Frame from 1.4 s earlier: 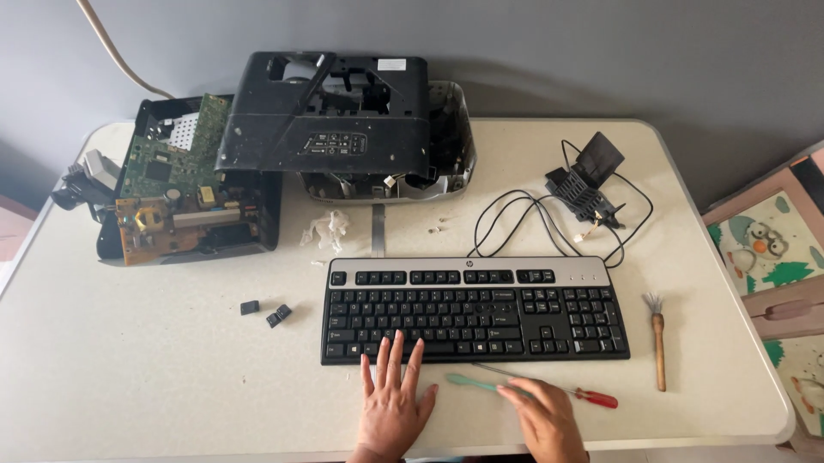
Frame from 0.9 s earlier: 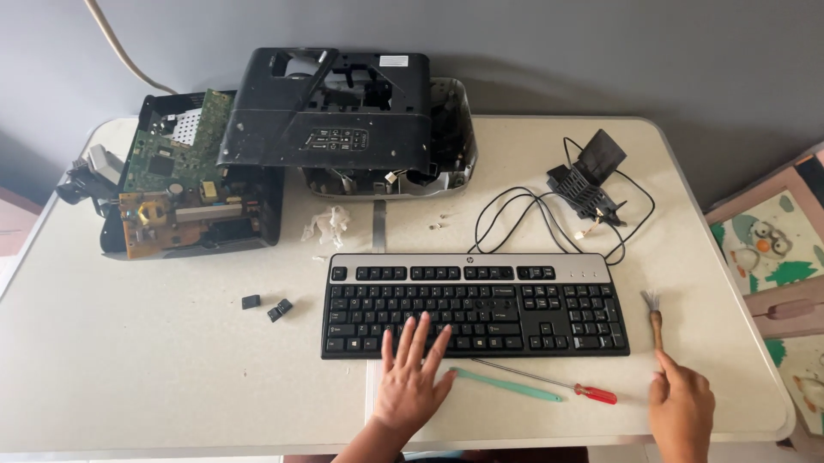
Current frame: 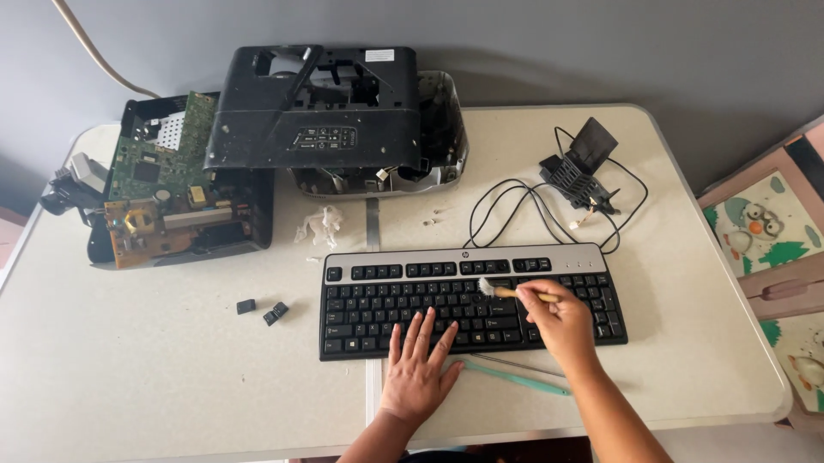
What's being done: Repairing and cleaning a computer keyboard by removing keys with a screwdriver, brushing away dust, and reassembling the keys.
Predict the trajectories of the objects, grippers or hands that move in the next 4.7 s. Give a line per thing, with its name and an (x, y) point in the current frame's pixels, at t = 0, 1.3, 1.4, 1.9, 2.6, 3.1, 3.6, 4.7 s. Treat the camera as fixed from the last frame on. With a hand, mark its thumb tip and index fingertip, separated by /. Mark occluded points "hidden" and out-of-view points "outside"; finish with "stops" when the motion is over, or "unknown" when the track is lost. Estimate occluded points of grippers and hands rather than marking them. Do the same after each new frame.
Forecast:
wooden-handled brush: (521, 293) (545, 292) (534, 304) (526, 292) (532, 290) (543, 292) (525, 304) (510, 305)
right hand: (523, 295)/(520, 290) (552, 300)/(544, 295) (542, 306)/(532, 306) (535, 297)/(528, 292) (531, 284)/(540, 289) (546, 288)/(549, 291) (530, 306)/(523, 305) (515, 305)/(509, 305)

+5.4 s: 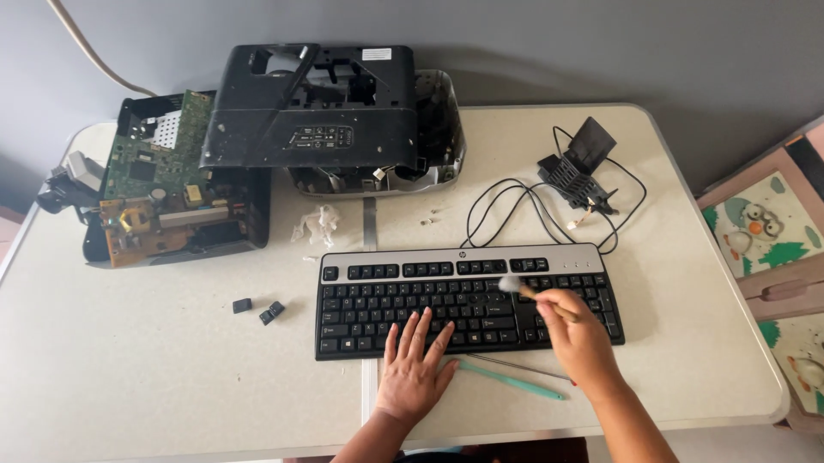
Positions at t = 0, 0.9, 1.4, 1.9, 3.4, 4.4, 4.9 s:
wooden-handled brush: (539, 298) (532, 302) (526, 311) (639, 278) (521, 292) (533, 283) (518, 288)
left hand: (457, 362)/(451, 325) (456, 363)/(450, 326) (457, 364)/(450, 326) (431, 354)/(417, 316) (403, 373)/(386, 330) stops
right hand: (545, 307)/(539, 301) (533, 311)/(528, 301) (533, 313)/(525, 312) (655, 285)/(645, 270) (528, 292)/(518, 291) (543, 286)/(532, 282) (525, 293)/(516, 289)

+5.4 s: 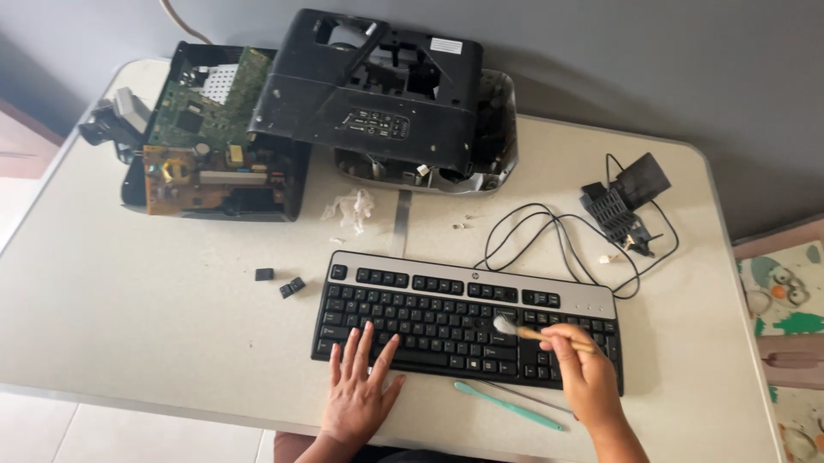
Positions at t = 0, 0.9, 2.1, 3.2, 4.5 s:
wooden-handled brush: (541, 336) (561, 348) (540, 374) (665, 379) (658, 375)
wide black keycap: (264, 274) (267, 274) (440, 369) (442, 367) (458, 374)
left hand: (403, 379)/(394, 339) (270, 283)/(259, 268) (431, 374)/(449, 366) (442, 379)/(439, 359) (457, 381)/(457, 364)
right hand: (560, 339)/(546, 335) (582, 352)/(564, 347) (582, 371)/(547, 368) (640, 395)/(664, 378) (463, 385)/(464, 368)

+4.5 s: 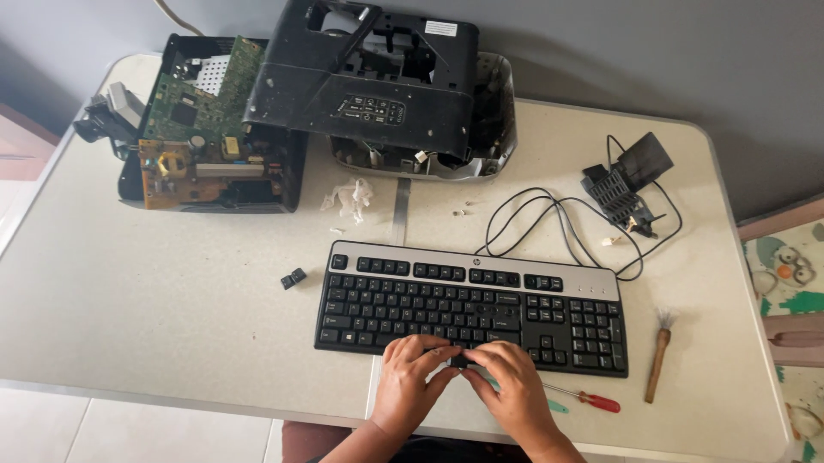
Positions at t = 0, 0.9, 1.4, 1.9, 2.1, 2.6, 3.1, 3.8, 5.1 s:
green toothbrush: (518, 392) (518, 392) (514, 386) (520, 390) (527, 377) (512, 385) (524, 404) stops
wide black keycap: (460, 359) (447, 388) stops
small black keycap: (288, 282) (283, 275) (472, 350) (454, 348) (459, 350) (467, 361) (474, 362) (481, 361) (483, 305)
left hand: (459, 366)/(459, 350) (288, 286)/(276, 274) (472, 362)/(474, 352) (447, 357)/(459, 344) (455, 361)/(462, 345) (461, 372)/(470, 363) (474, 375)/(468, 353) (472, 371)/(480, 349) (469, 316)/(475, 295)
right hand: (465, 370)/(466, 353) (459, 393)/(461, 380) (533, 387)/(527, 372) (519, 396)/(522, 392) (537, 405)/(531, 398) (521, 407)/(515, 412) (536, 413)/(531, 408) (486, 372)/(487, 350) (488, 313)/(488, 299)

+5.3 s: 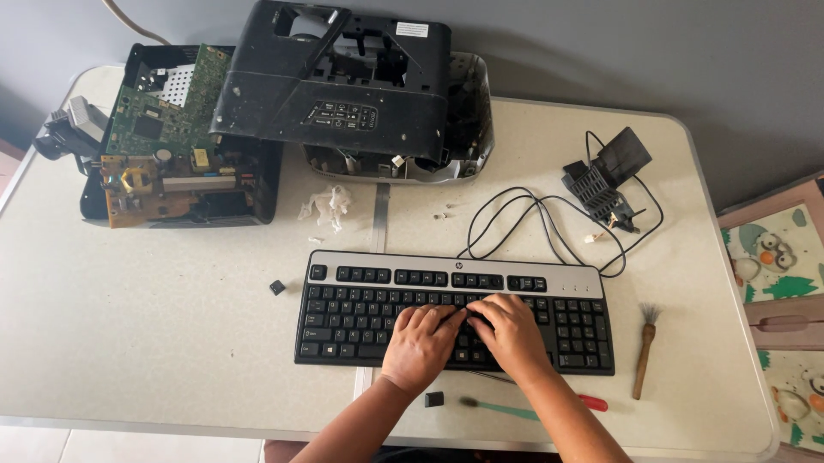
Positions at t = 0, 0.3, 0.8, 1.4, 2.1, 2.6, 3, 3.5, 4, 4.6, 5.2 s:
green toothbrush: (514, 410) (514, 410) (514, 410) (514, 410) (514, 410) (514, 410) (514, 410) (514, 410) (515, 411) (502, 415) (535, 421)
small black keycap: (277, 287) (277, 287) (277, 287) (277, 287) (277, 287) (277, 287) (277, 287) (278, 282) (444, 354) (463, 389) (472, 396)
left hand: (456, 327)/(464, 310) (462, 333)/(465, 306) (456, 339)/(466, 308) (456, 342)/(465, 311) (456, 336)/(466, 310) (356, 307)/(356, 281) (278, 302)/(260, 277) (286, 291)/(273, 268) (436, 357)/(449, 335) (460, 393)/(468, 368) (462, 400)/(471, 373)
right hand: (471, 319)/(469, 306) (490, 334)/(472, 305) (474, 343)/(472, 311) (478, 341)/(472, 313) (478, 340)/(471, 316) (489, 339)/(472, 313) (472, 322)/(473, 309) (468, 313)/(471, 311) (502, 426)/(507, 406) (514, 430)/(510, 421) (549, 432)/(542, 432)

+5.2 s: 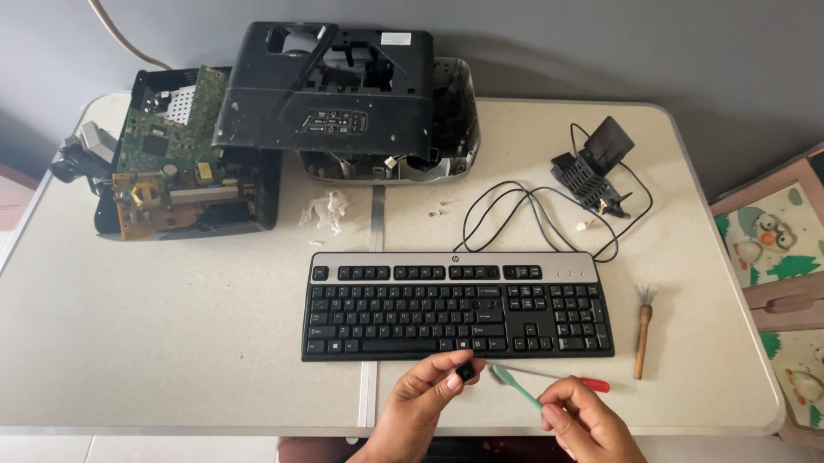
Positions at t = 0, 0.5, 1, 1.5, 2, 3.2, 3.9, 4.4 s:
green toothbrush: (533, 400) (522, 402) (529, 394) (527, 398) (518, 394) (507, 387) stops
small black keycap: (466, 372) (472, 368) (469, 364) (472, 370) (468, 375) (479, 346) (474, 300) (474, 300)
left hand: (459, 380)/(467, 355) (472, 382)/(472, 356) (460, 370)/(471, 353) (475, 387)/(466, 351) (476, 385)/(474, 364) (467, 367)/(471, 332) (452, 313)/(454, 295) (452, 313)/(454, 298)
right hand: (547, 411)/(541, 411) (537, 416)/(534, 415) (539, 404)/(536, 398) (538, 410)/(533, 408) (508, 399)/(505, 390) (486, 368)/(486, 347) (478, 306)/(477, 293) (478, 309)/(478, 295)

